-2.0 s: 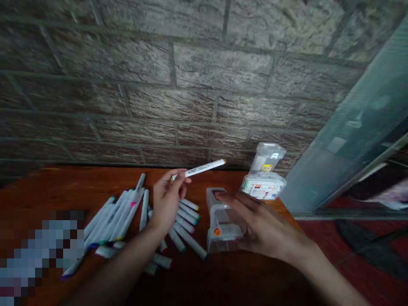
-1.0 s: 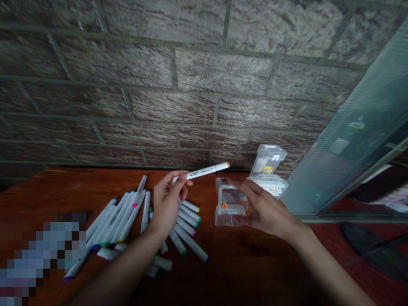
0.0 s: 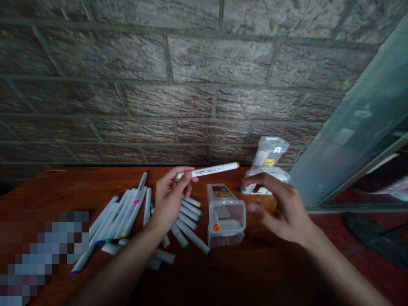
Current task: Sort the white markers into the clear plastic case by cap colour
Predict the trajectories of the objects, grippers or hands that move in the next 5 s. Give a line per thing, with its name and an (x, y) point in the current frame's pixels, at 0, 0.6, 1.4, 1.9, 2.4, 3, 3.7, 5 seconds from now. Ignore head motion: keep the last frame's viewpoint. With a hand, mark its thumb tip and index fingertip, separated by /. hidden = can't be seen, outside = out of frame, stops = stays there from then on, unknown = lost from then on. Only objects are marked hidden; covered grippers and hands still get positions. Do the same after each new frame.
white marker with mustard-yellow ends: (208, 171) (222, 188) (227, 187) (229, 189) (228, 190) (229, 190) (230, 191) (230, 186)
left hand: (192, 172)/(194, 169) (208, 182)/(210, 181) (209, 187)/(211, 181) (212, 190)/(213, 186) (205, 184)/(212, 186) (213, 193)/(214, 186) (214, 195)/(214, 187) (207, 185)/(210, 180)
right hand: (244, 203)/(243, 183) (246, 188)/(243, 190) (246, 189)/(244, 181) (244, 191)/(246, 185) (250, 187)/(246, 188) (244, 192)/(246, 188) (245, 195)/(249, 190) (253, 181)/(254, 184)

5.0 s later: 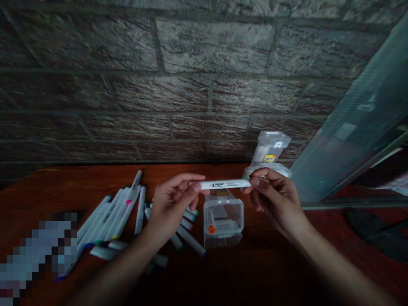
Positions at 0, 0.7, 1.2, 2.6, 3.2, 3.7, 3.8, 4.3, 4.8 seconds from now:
left hand: (201, 183)/(205, 178) (193, 179)/(200, 171) (190, 179)/(201, 171) (208, 189)/(206, 184) (195, 178)/(201, 173) (191, 176)/(200, 170) (191, 177)/(200, 170) (190, 177)/(201, 171) (208, 188)/(205, 184)
right hand: (251, 178)/(252, 181) (260, 173)/(253, 175) (261, 173)/(253, 170) (244, 188)/(250, 185) (258, 176)/(248, 174) (262, 174)/(250, 171) (262, 173)/(250, 171) (262, 171)/(250, 169) (246, 186)/(251, 182)

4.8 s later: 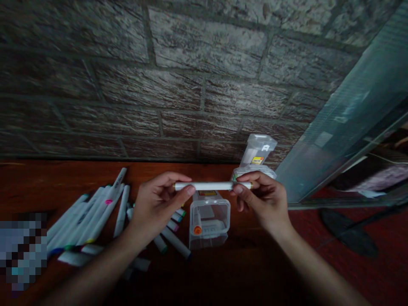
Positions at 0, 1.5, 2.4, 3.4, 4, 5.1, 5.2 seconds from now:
left hand: (197, 187)/(194, 183) (184, 178)/(192, 173) (183, 179)/(192, 171) (198, 189)/(194, 184) (197, 188)/(195, 182) (180, 177)/(192, 169) (180, 177)/(192, 170)
right hand: (234, 187)/(239, 183) (246, 177)/(243, 175) (250, 172)/(245, 180) (232, 190)/(236, 184) (236, 187)/(236, 183) (251, 175)/(239, 172) (252, 175)/(239, 171)

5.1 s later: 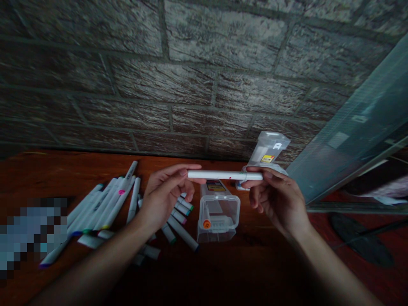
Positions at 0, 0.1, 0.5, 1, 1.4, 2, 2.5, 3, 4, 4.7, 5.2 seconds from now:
white marker with mustard-yellow ends: (225, 175) (225, 175) (223, 175) (226, 181) (226, 184) (226, 184) (225, 179) (225, 176) (225, 176) (226, 184) (226, 183)
left hand: (190, 171)/(202, 164) (190, 171)/(202, 165) (192, 168)/(201, 165) (206, 182)/(204, 177) (208, 185)/(203, 179) (209, 184)/(206, 179) (199, 177)/(202, 172) (193, 172)/(201, 166) (196, 176)/(201, 168) (208, 187)/(205, 182) (208, 184)/(206, 179)
right hand: (263, 172)/(249, 168) (264, 173)/(250, 168) (258, 175)/(249, 167) (246, 185)/(250, 178) (244, 187)/(248, 181) (245, 186)/(245, 181) (255, 178)/(250, 177) (261, 175)/(250, 171) (255, 179)/(252, 172) (245, 187)/(251, 184) (248, 184)/(251, 182)

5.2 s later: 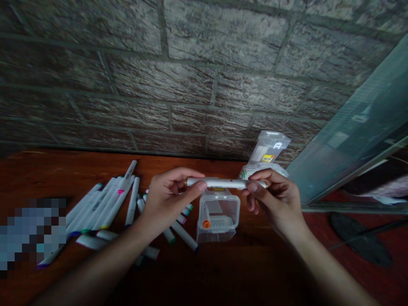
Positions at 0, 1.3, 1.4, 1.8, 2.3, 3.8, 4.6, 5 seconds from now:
white marker with mustard-yellow ends: (226, 183) (224, 175) (224, 175) (224, 176) (226, 184) (223, 176) (223, 173) (221, 173)
left hand: (208, 183)/(205, 179) (187, 170)/(199, 164) (188, 169)/(200, 165) (199, 175)/(202, 166) (209, 185)/(206, 182) (193, 170)/(201, 166) (188, 167)/(198, 165) (189, 168)/(197, 162)
right hand: (248, 184)/(251, 182) (263, 173)/(251, 169) (262, 174)/(251, 168) (255, 178)/(251, 171) (247, 187)/(252, 182) (258, 176)/(251, 172) (265, 172)/(253, 170) (260, 173)/(249, 169)

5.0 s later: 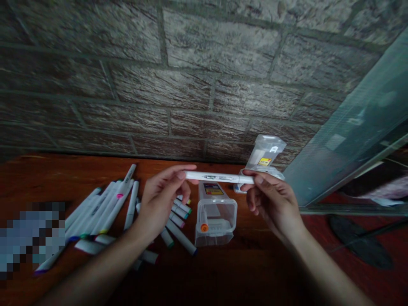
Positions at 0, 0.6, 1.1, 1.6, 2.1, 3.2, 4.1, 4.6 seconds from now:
white marker with mustard-yellow ends: (219, 177) (218, 175) (219, 142) (198, 138) (223, 160) (218, 150) (222, 160) (219, 163)
left hand: (187, 172)/(195, 166) (197, 167)/(197, 162) (227, 137)/(235, 119) (205, 129)/(193, 125) (228, 171)/(229, 157) (217, 156)/(218, 145) (217, 159)/(219, 158) (212, 154)/(221, 146)
right hand: (256, 177)/(245, 173) (237, 191)/(237, 182) (216, 161)/(214, 158) (203, 158)/(205, 157) (218, 155)/(209, 144) (225, 150)/(219, 142) (223, 165)/(220, 158) (223, 170)/(222, 153)

